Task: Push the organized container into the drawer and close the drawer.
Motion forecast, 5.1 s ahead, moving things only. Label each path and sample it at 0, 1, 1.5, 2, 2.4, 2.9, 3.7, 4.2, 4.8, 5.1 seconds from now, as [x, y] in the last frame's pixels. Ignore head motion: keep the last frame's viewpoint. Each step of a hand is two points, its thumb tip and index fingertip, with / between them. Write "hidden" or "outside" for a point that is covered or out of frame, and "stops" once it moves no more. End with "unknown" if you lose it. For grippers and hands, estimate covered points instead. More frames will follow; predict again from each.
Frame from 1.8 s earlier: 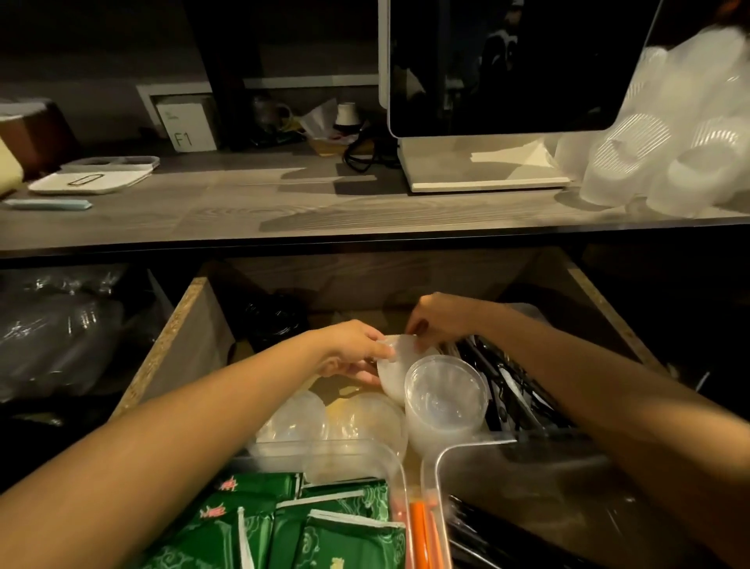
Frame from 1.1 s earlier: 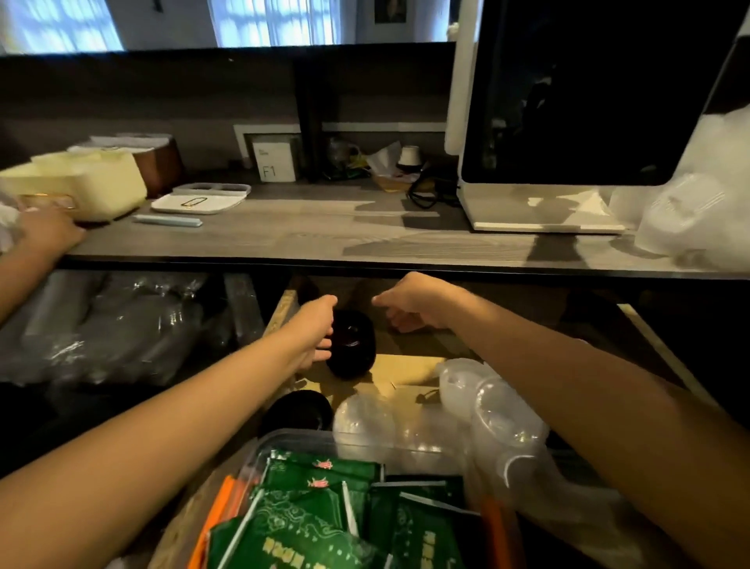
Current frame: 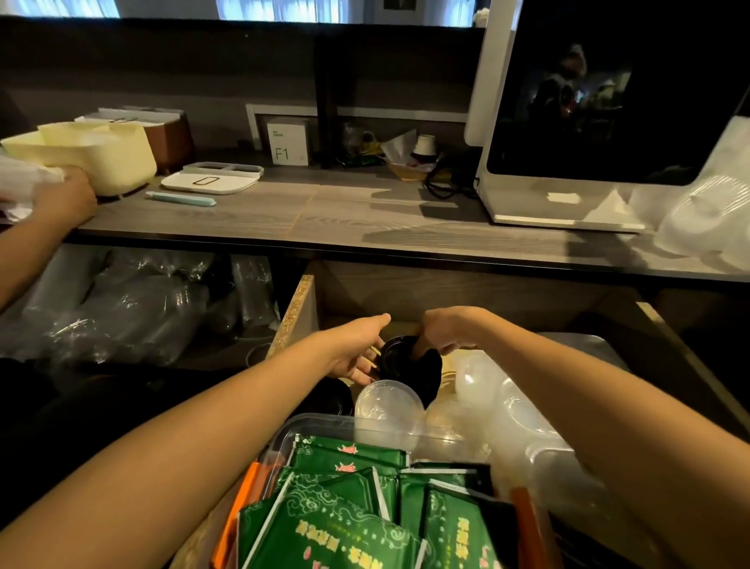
stack of black cup lids: [410, 366] [428, 383] stops
bunch of green packets: [334, 534] [334, 534] [290, 519] [355, 391] [298, 417] [247, 428] [256, 456] [288, 472] outside [310, 567]
left hand: [388, 317]/[384, 351] [331, 413]/[356, 419] [273, 479]/[298, 444] [308, 413]/[312, 388] [283, 404]/[298, 399] [238, 406]/[246, 398] [245, 425]/[270, 415] [272, 430]/[281, 418] [300, 527]/[288, 476] outside/[326, 483]
right hand: [413, 355]/[416, 350] [370, 534]/[366, 465] outside/[317, 462] [368, 396]/[352, 386] [352, 431]/[331, 424] [316, 549]/[300, 497] [354, 470]/[345, 432] [335, 443]/[320, 427] [347, 527]/[343, 489] [344, 545]/[335, 510]

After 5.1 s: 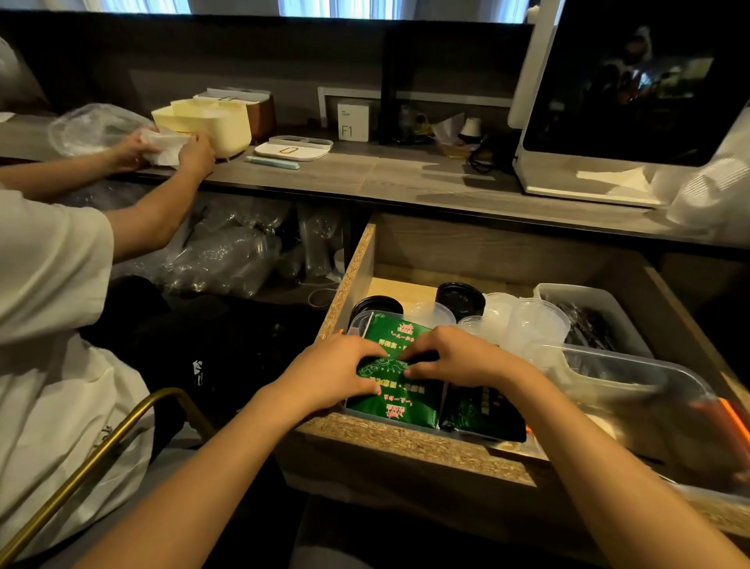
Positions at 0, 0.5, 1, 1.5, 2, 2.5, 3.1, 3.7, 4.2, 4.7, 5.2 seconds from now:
bunch of green packets: [393, 346] [391, 342] [406, 338] [406, 337] [390, 330] stops
bunch of green packets: [482, 411] [482, 411] [482, 411] [482, 391] [495, 313] [428, 324] [488, 340] [478, 384] [515, 411] stops
left hand: [383, 383]/[390, 340] [403, 376]/[408, 360] [421, 393]/[437, 347] [431, 364]/[434, 338] [447, 320]/[459, 322] [403, 308]/[395, 292] [432, 327]/[434, 321] [434, 350]/[441, 333] [499, 398]/[515, 371] [492, 378]/[506, 353] [567, 356]/[574, 354]
right hand: [402, 367]/[395, 356] [408, 330]/[404, 341] [467, 330]/[463, 307] [473, 390]/[468, 329] [483, 310]/[488, 292] [437, 318]/[444, 319] [488, 322]/[482, 293] [468, 394]/[456, 349] [560, 348]/[543, 358] [613, 352]/[567, 359] [577, 427]/[561, 413]

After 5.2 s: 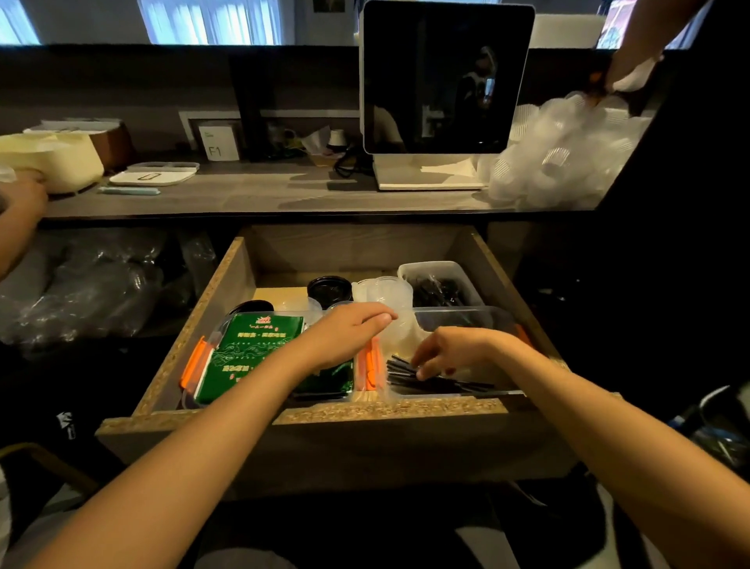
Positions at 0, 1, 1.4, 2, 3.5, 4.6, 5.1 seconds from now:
wooden drawer: [366, 364] [366, 364] [372, 370] [367, 320] [367, 280] [365, 269] [366, 268]
left hand: [387, 314]/[399, 313] [328, 297]/[349, 294] [333, 363]/[313, 344] [338, 264]/[318, 248] [342, 218]/[331, 205] [350, 218]/[337, 208] [357, 223]/[341, 203]
right hand: [415, 372]/[408, 365] [396, 285]/[381, 282] [383, 361]/[400, 335] [371, 266]/[389, 243] [361, 209]/[375, 209] [362, 207]/[379, 212] [390, 224]/[407, 207]

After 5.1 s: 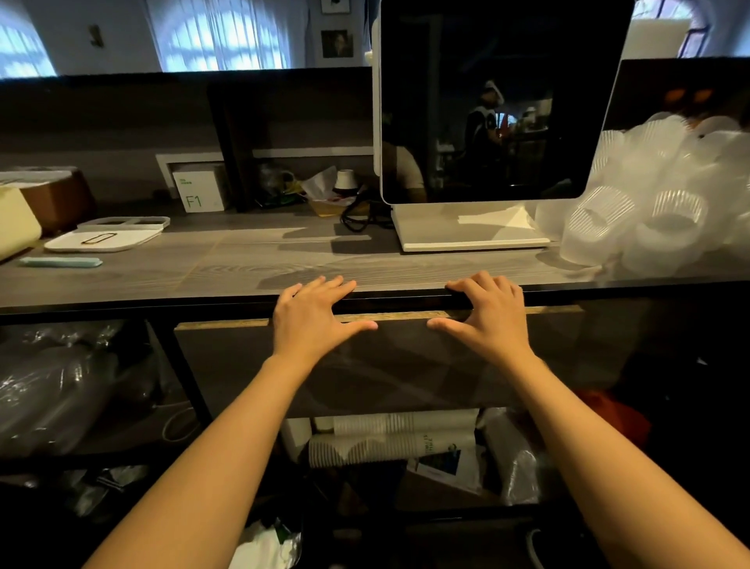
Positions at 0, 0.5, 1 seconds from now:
left hand: [377, 319]/[351, 279] [377, 318]/[352, 278] [349, 287]/[338, 302]
right hand: [427, 317]/[450, 284] [427, 315]/[451, 283] [435, 283]/[455, 295]

